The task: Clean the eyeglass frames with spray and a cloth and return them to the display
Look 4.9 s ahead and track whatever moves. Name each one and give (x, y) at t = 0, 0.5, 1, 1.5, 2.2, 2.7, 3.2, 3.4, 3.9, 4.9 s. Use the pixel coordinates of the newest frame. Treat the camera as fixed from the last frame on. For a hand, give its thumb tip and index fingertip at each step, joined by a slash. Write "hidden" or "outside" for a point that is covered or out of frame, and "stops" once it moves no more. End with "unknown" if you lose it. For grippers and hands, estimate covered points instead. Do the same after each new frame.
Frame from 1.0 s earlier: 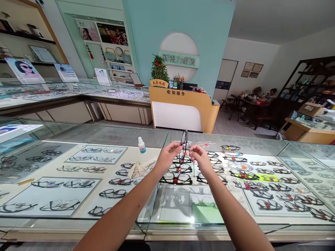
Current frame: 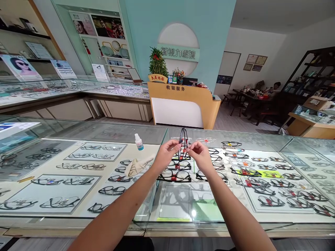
black eyeglasses: (183, 144) (185, 143) (185, 144) (185, 143) (170, 135) (178, 141) (184, 145) (190, 143) (195, 140) (189, 144)
small spray bottle: (139, 142) (139, 142) (139, 142) (139, 142) (139, 142) (139, 142) (139, 142) (139, 142) (137, 142) (166, 149)
left hand: (181, 145)/(180, 146) (181, 144)/(181, 146) (183, 146)/(182, 147) (183, 146)/(182, 147) (171, 137)/(170, 138) (179, 144)/(177, 144) (181, 146)/(183, 146) (153, 136)/(151, 132) (144, 142)/(139, 140) (165, 139)/(172, 150)
right hand: (187, 149)/(192, 150) (209, 139)/(210, 142) (199, 146)/(195, 144) (191, 149)/(187, 142) (192, 149)/(194, 147) (181, 155)/(182, 144) (183, 154)/(182, 148) (187, 151)/(185, 147) (194, 147)/(191, 142) (189, 148)/(182, 150)

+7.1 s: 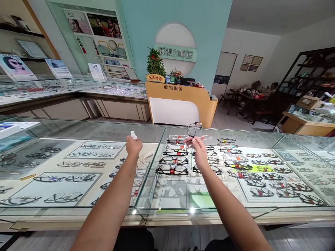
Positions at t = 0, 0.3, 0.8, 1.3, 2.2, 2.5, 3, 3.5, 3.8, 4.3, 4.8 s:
black eyeglasses: (192, 138) (192, 138) (193, 138) (194, 137) (186, 139) (183, 141) (181, 142) stops
beige cleaning cloth: (143, 161) (143, 161) (143, 161) (149, 148) (177, 141) (175, 142) (175, 144) (174, 148) (174, 147) (173, 145) (171, 146)
left hand: (139, 139)/(133, 137) (140, 139)/(134, 137) (146, 144)/(139, 139) (153, 136)/(151, 139) (175, 133)/(176, 136) (175, 134)/(175, 136) (181, 139)/(178, 143) (178, 136)/(178, 143) (177, 138)/(177, 143) (177, 135)/(177, 141) (177, 136)/(178, 141)
right hand: (193, 139)/(187, 142) (193, 139)/(187, 142) (194, 139)/(189, 142) (196, 138)/(190, 142) (188, 140)/(181, 146) (184, 143)/(179, 150) (183, 144)/(178, 152) (179, 147)/(177, 156) (181, 145)/(177, 155) stops

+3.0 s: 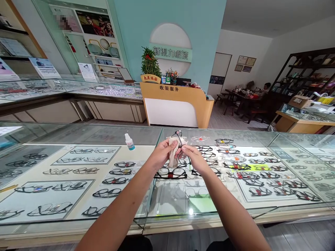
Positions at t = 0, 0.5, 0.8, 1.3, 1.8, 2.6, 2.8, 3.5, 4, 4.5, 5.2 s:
black eyeglasses: (180, 145) (178, 146) (178, 146) (178, 146) (178, 145) (178, 146) (177, 147) (180, 145) (180, 144) (181, 144) (188, 139)
left hand: (179, 141)/(176, 146) (176, 138)/(176, 146) (175, 141)/(176, 145) (175, 138)/(175, 144) (175, 138)/(176, 143) (179, 142)/(177, 142) (174, 137)/(174, 145) (177, 140)/(177, 142) (176, 139)/(176, 142) (178, 140)/(177, 141) (176, 138)/(177, 140)
right hand: (181, 147)/(177, 156) (178, 150)/(175, 159) (180, 149)/(176, 158) (180, 148)/(176, 157) (180, 148)/(176, 158) (179, 149)/(175, 159) (178, 149)/(174, 159) (181, 147)/(177, 157) (182, 147)/(177, 156) (182, 146)/(177, 156) (191, 140)/(183, 146)

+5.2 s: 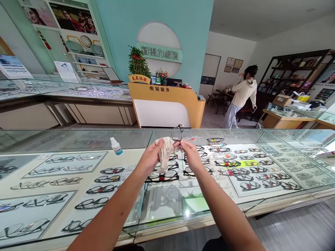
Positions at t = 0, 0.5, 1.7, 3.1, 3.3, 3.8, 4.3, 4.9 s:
beige cleaning cloth: (165, 151) (172, 160) (171, 160) (169, 162) (169, 161) (167, 163) (169, 162) (170, 161)
left hand: (165, 140)/(168, 142) (174, 147)/(176, 152) (174, 147)/(176, 150) (176, 151)/(178, 148) (174, 148)/(176, 149) (175, 148)/(178, 147) (176, 149)/(178, 146) (173, 147)/(177, 151)

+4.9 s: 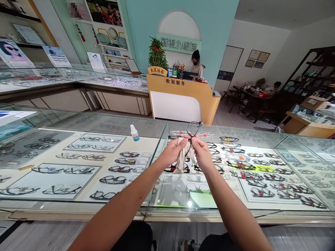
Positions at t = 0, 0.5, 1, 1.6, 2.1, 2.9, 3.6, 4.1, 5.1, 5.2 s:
black eyeglasses: (191, 137) (192, 137) (196, 134) (193, 135) (191, 141) (185, 133) (194, 101) (194, 106) stops
beige cleaning cloth: (184, 153) (182, 153) (160, 135) (155, 144) (138, 159) stops
left hand: (189, 140)/(190, 144) (187, 138)/(188, 143) (162, 128)/(162, 132) (159, 137)/(156, 136) (187, 146)/(183, 128) (182, 136)/(167, 125) (186, 109)/(169, 92) (187, 114)/(171, 100) (192, 116)/(172, 94) (192, 116)/(172, 94)
right hand: (192, 139)/(185, 139) (193, 138)/(185, 139) (199, 135)/(191, 136) (198, 136)/(191, 141) (194, 142)/(191, 152) (191, 140)/(203, 128) (204, 109)/(218, 95) (203, 115)/(215, 103) (203, 117)/(211, 106) (203, 117)/(211, 106)

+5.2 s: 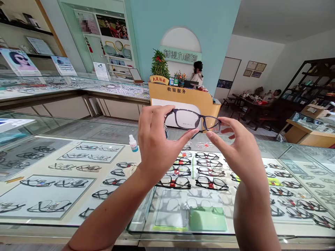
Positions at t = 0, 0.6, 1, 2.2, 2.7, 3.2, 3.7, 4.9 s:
black eyeglasses: (197, 121) (199, 117) (199, 117) (201, 121) (193, 149) (191, 150) (191, 150) (196, 159)
left hand: (196, 131)/(176, 108) (191, 125)/(174, 102) (192, 124)/(176, 104) (196, 131)/(175, 107) (186, 154)/(174, 140) (187, 156)/(175, 142) (187, 155)/(175, 142) (192, 166)/(190, 149)
right hand: (209, 133)/(217, 120) (208, 126)/(224, 112) (207, 128)/(224, 113) (230, 121)/(230, 111) (213, 146)/(207, 138) (209, 147)/(203, 143) (209, 147)/(198, 146) (199, 163)/(198, 164)

